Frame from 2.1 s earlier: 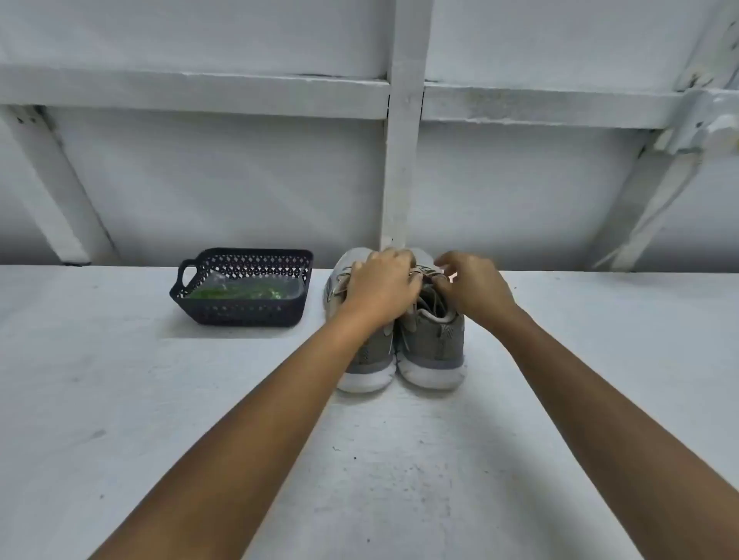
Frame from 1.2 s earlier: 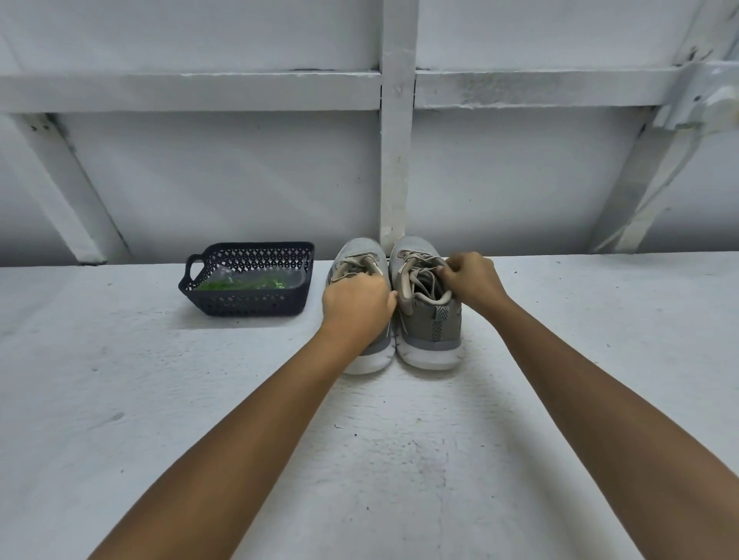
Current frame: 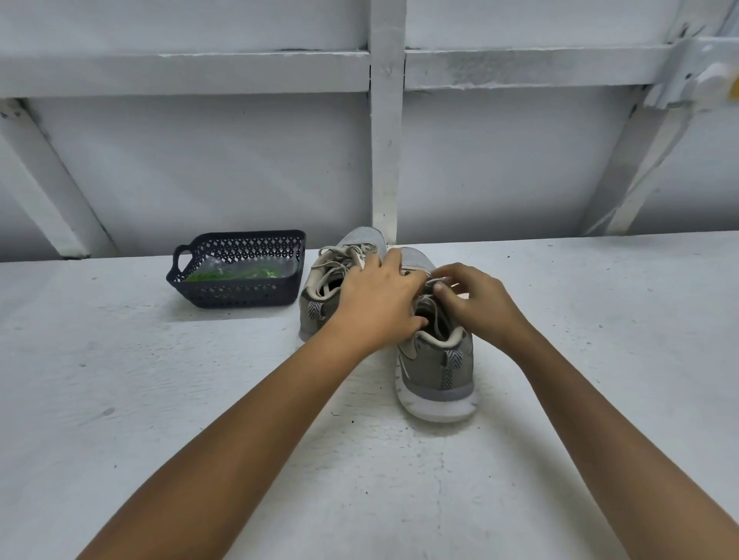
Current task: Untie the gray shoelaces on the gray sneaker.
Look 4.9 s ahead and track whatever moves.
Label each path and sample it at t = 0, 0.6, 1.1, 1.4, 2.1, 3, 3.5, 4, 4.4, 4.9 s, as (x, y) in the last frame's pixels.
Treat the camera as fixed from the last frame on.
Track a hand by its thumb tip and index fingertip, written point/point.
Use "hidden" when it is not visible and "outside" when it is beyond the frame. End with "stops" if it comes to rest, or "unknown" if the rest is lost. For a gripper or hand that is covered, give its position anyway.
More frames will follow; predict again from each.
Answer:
gray shoelace: (428, 290) (416, 283) (410, 290) (406, 294) (437, 269) (419, 287) (423, 285) (427, 282) (429, 285) (433, 285)
left hand: (428, 311)/(416, 277) (388, 264)/(395, 267) (350, 243)/(357, 257) (391, 270)/(402, 267) (421, 273)/(425, 274) (369, 349)/(377, 351) (414, 316)/(399, 298) (414, 314)/(401, 292) (414, 314)/(406, 298) (412, 313)/(392, 293)
right hand: (436, 284)/(430, 273) (436, 283)/(429, 277) (438, 287)/(434, 274) (431, 299)/(423, 295) (491, 234)/(462, 258) (487, 252)/(466, 251) (453, 288)/(446, 291) (452, 261)/(449, 275) (459, 270)/(452, 280) (475, 262)/(470, 268)

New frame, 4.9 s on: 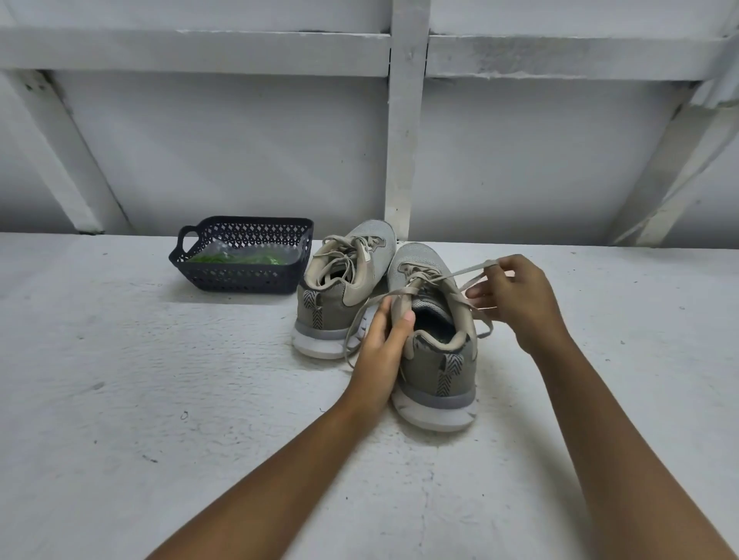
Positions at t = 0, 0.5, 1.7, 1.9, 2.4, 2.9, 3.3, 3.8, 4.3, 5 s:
gray shoelace: (436, 281) (441, 280) (436, 280) (427, 279) (417, 279) (419, 272) (412, 274) (414, 278) (414, 283) (415, 273)
left hand: (414, 310)/(397, 288) (413, 308)/(399, 286) (411, 307)/(410, 291) (403, 292)/(390, 320) (404, 265)/(408, 270) (401, 248)/(422, 248) (397, 253)/(396, 255) (404, 275)/(400, 269) (398, 280)/(400, 274) (393, 266)/(393, 263)
right hand: (488, 262)/(482, 268) (481, 263)/(472, 280) (502, 262)/(490, 275) (480, 268)/(473, 302) (452, 287)/(442, 289) stops

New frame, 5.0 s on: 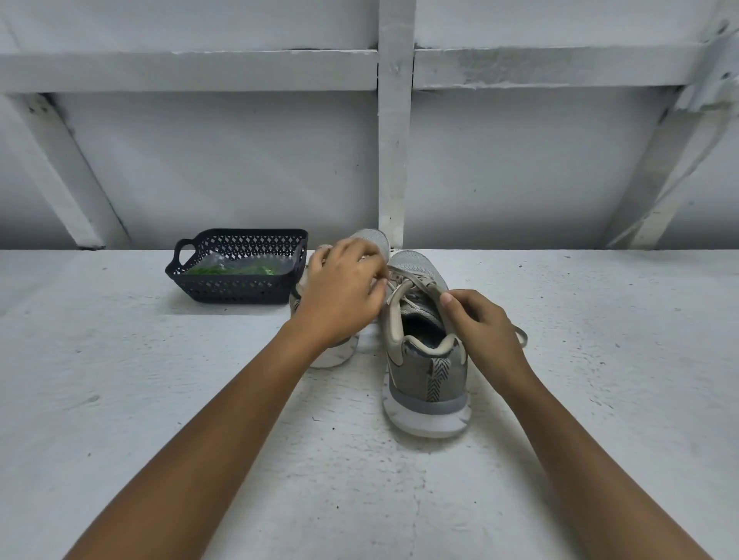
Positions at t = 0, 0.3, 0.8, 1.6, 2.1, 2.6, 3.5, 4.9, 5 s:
gray shoelace: (405, 281) (405, 275) (421, 281) (425, 289) (426, 289) (426, 284) (433, 282) stops
left hand: (383, 274)/(384, 271) (357, 258)/(349, 260) (399, 258)/(399, 260) (409, 331)/(397, 284) (412, 329)/(398, 288) (405, 330)/(397, 291) stops
right hand: (443, 294)/(435, 296) (448, 287)/(435, 298) (438, 272)/(438, 279) (428, 282)/(431, 293) (443, 272)/(440, 295) (436, 261)/(436, 286) (464, 239)/(459, 260) (474, 244)/(468, 260) (472, 243)/(470, 273)

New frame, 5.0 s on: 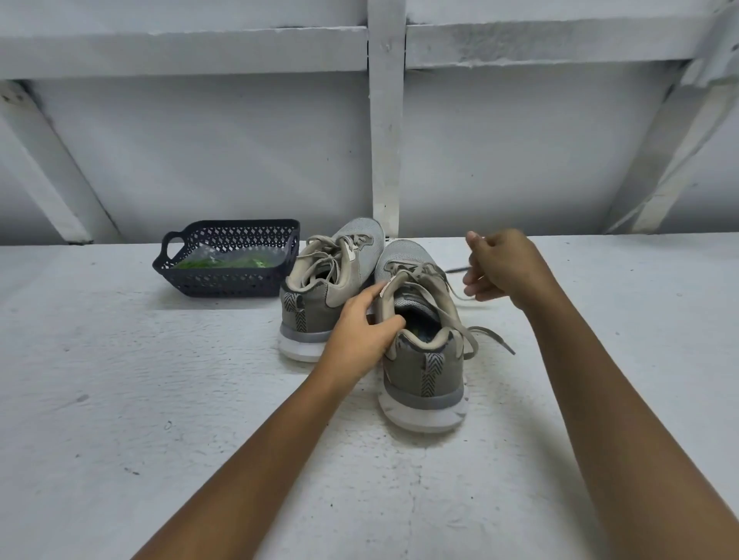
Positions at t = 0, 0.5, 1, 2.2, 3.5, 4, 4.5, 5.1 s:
gray shoelace: (432, 275) (417, 278) (411, 274) (401, 270) (409, 275) (400, 267) (411, 273) (409, 276)
left hand: (402, 318)/(393, 280) (397, 267)/(401, 283) (387, 261)/(397, 264) (361, 230)/(363, 230) (397, 267)/(400, 254) (355, 238)/(358, 237) (394, 268)/(394, 267) (405, 311)/(395, 276)
right hand: (469, 231)/(466, 262) (433, 281)/(433, 286) (433, 279)/(436, 291) (435, 281)/(436, 292) (435, 281)/(436, 292) (434, 281)/(433, 290) (426, 271)/(426, 273) (430, 270)/(443, 297)

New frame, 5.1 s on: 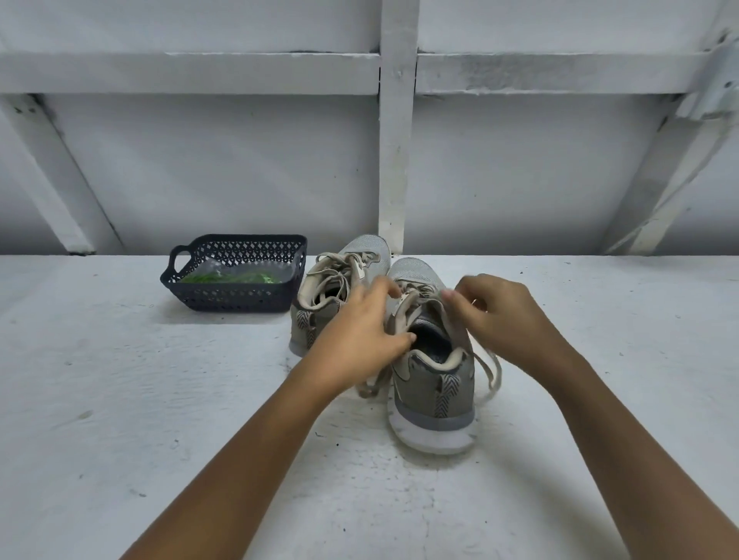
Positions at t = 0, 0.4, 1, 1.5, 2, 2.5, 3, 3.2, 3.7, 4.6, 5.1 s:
gray shoelace: (420, 296) (427, 297) (426, 294) (426, 293) (431, 290) (433, 291) (438, 286) (441, 285) (443, 292) stops
right hand: (441, 290)/(454, 318) (433, 296)/(432, 302) (438, 271)/(437, 294) (438, 272)/(433, 294) (450, 266)/(442, 282) (442, 269)/(445, 289) (440, 285)/(441, 296) (472, 257)/(467, 270) (471, 259)/(464, 272) (443, 286)/(443, 295) (453, 277)/(453, 289)

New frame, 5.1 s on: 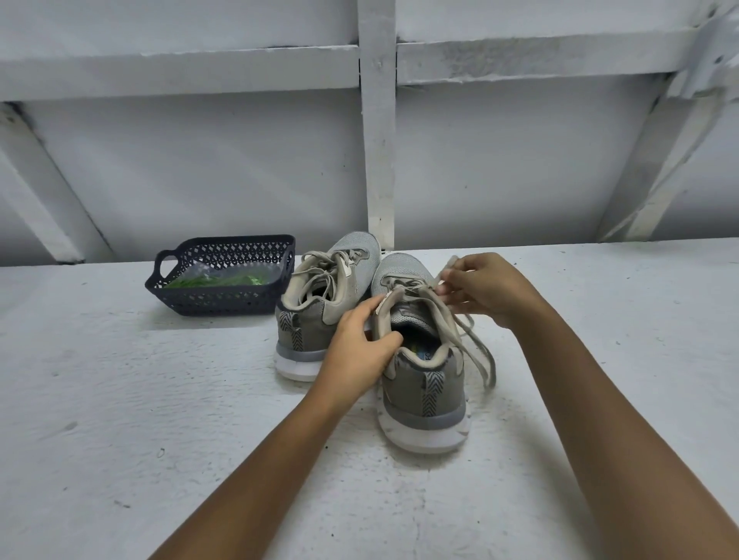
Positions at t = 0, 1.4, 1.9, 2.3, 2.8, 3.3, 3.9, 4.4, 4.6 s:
gray shoelace: (431, 290) (410, 287) (410, 286) (403, 283) (398, 282) (392, 277) stops
left hand: (394, 335)/(390, 292) (387, 275)/(397, 282) (396, 281)/(409, 286) (387, 274)/(389, 271) (386, 266)/(383, 263) (371, 251)/(371, 254) (353, 239)/(353, 242) (358, 244)/(361, 247) (377, 260)/(382, 243)
right hand: (442, 271)/(442, 283) (431, 300)/(431, 306) stops

